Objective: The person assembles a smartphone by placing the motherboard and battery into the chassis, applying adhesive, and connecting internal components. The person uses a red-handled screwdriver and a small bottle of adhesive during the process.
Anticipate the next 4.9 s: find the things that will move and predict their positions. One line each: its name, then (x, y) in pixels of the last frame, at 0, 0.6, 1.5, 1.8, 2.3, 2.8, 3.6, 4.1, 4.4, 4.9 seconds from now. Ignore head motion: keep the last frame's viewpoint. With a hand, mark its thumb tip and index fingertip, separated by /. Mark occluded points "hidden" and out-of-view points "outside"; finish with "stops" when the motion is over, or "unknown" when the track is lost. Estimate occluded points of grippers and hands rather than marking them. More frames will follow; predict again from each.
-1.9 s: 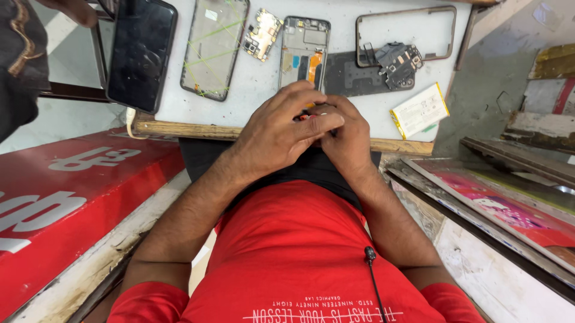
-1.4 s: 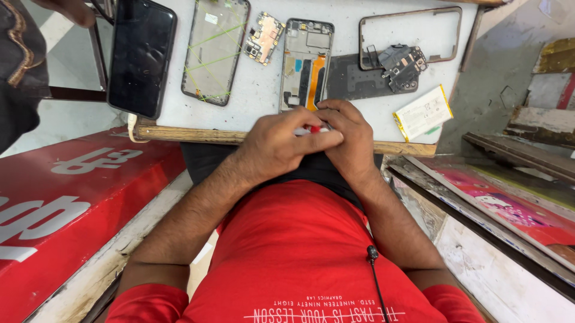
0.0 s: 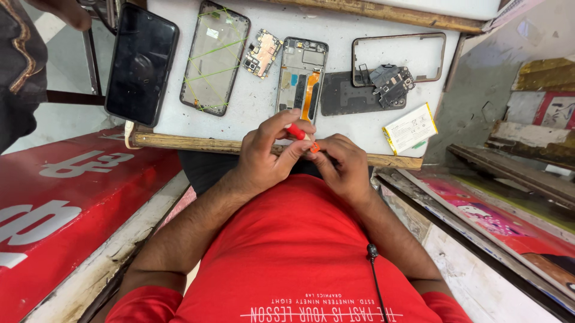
red-handled screwdriver: (303, 137) (404, 32) outside stops
left hand: (308, 144)/(297, 112) (276, 69)/(285, 48) (285, 51)/(289, 44) (277, 58)/(282, 48) (288, 42)/(286, 35) outside outside outside outside outside
right hand: (310, 152)/(311, 147) (402, 71)/(387, 68) outside outside outside outside outside outside outside outside

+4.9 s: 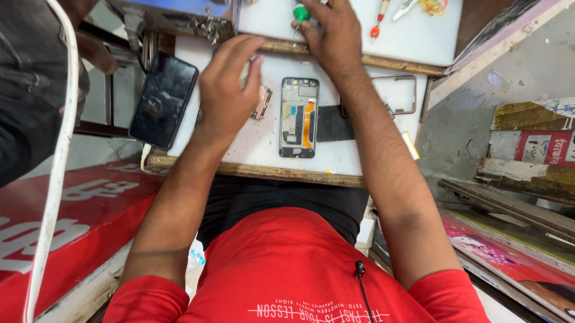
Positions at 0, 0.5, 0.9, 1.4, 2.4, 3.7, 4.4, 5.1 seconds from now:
phone motherboard with copper shield: (261, 102) (261, 102) (258, 97) (264, 107) (291, 131) (299, 117) stops
phone chassis with orange flex cable: (298, 118) (298, 118) (298, 118) (298, 118) (296, 117) (296, 145) stops
left hand: (261, 56)/(260, 38) (245, 128)/(236, 111) (264, 118)/(247, 93) (263, 125)/(256, 102) (289, 142)/(290, 116) (295, 118)/(296, 102) (298, 115)/(300, 100) (297, 109)/(294, 103)
right hand: (296, 25)/outside (340, 43)/(331, 37) (312, 289)/(305, 292) (310, 151)/(307, 140) (306, 157)/(317, 130) (314, 147)/(326, 117) (312, 145)/(322, 114) (315, 144)/(324, 124)

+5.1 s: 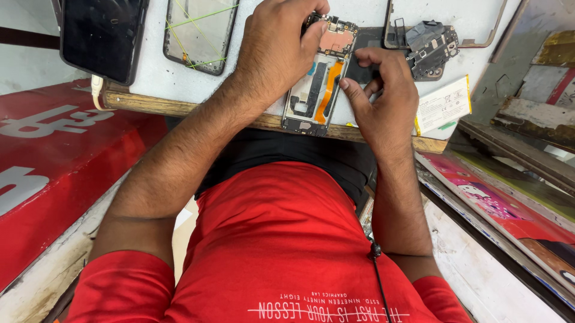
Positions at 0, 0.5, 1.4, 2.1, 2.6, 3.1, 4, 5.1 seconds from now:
left hand: (324, 27)/(320, 15) (309, 36)/(310, 9) (291, 64)/(309, 40) (326, 102)/(327, 74) (328, 71)/(336, 53) (333, 70)/(339, 55) (325, 79)/(335, 55) (321, 71)/(341, 54)
right hand: (341, 82)/(360, 53) (341, 84)/(362, 50) (342, 86)/(341, 54) (353, 81)/(350, 66) (345, 90)/(341, 71) (335, 92)/(338, 77) stops

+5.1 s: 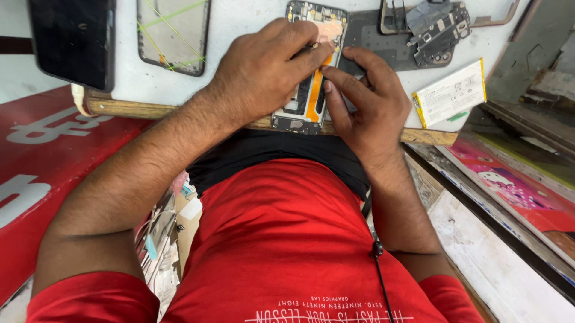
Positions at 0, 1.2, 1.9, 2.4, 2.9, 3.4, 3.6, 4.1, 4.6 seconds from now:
phone motherboard with copper shield: (320, 25) (329, 24) (339, 31) (329, 42) (319, 36) (335, 36) (320, 23) stops
left hand: (310, 62)/(329, 41) (317, 62)/(323, 45) (341, 23)/(330, 17) (345, 8)/(328, 7) (336, 23)/(320, 17) (349, 7)/(336, 3) (291, 59)/(291, 44) (309, 131)/(310, 103) (317, 128)/(311, 105)
right hand: (330, 82)/(331, 67) (333, 86)/(334, 69) (335, 72)/(347, 37) (334, 70)/(347, 36) (333, 68)/(348, 36) (350, 70)/(348, 50) (356, 73)/(349, 54) (323, 82)/(332, 54) (325, 67)/(333, 61)

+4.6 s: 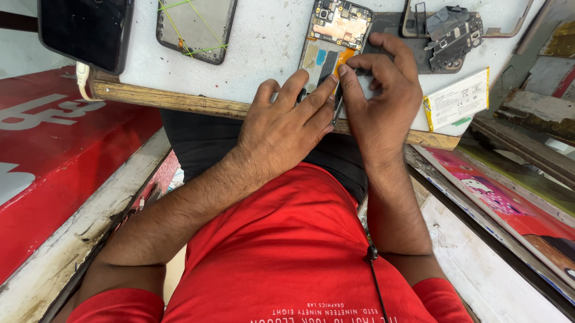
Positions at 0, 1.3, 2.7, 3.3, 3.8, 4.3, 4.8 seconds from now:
phone motherboard with copper shield: (341, 25) (346, 19) (343, 25) (343, 25) (343, 25) (343, 25) (340, 10)
phone chassis with orange flex cable: (331, 66) (338, 64) (328, 62) (328, 62) (328, 62) (329, 61) (318, 56)
white phone battery with yellow edges: (456, 100) (456, 100) (329, 132) (321, 141) (317, 112) (293, 67) (324, 128)
left hand: (329, 128)/(326, 105) (319, 72)/(314, 31) (315, 133)/(294, 137) (313, 137)/(302, 135) (321, 148)/(306, 100) (308, 97)/(290, 47) (322, 162)/(331, 116)
right hand: (344, 67)/(354, 62) (358, 62)/(360, 44) (349, 139)/(340, 130) (341, 144)/(337, 139) (342, 132)/(331, 121) (323, 133)/(322, 110) (340, 47)/(338, 33)

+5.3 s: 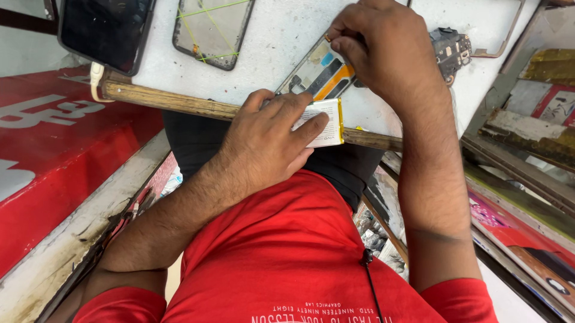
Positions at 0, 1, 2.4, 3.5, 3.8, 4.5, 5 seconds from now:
phone motherboard with copper shield: (359, 40) (361, 44) (354, 64) (351, 95) stops
phone chassis with orange flex cable: (323, 69) (325, 66) (319, 76) (321, 91) (317, 88) stops
white phone battery with yellow edges: (312, 124) (300, 102) (311, 77) (312, 85) (308, 80) stops
left hand: (310, 149)/(323, 113) (301, 128)/(311, 94) (313, 114)/(318, 76) (302, 115)/(319, 87) (314, 123)/(330, 107) (307, 122)/(319, 102) (307, 125)/(314, 110)
right hand: (341, 44)/(344, 37) (413, 44)/(412, 31) (355, 102)/(357, 81) (363, 120)/(360, 106) (353, 121)/(347, 108) (335, 126)/(337, 109) (338, 123)/(337, 107)

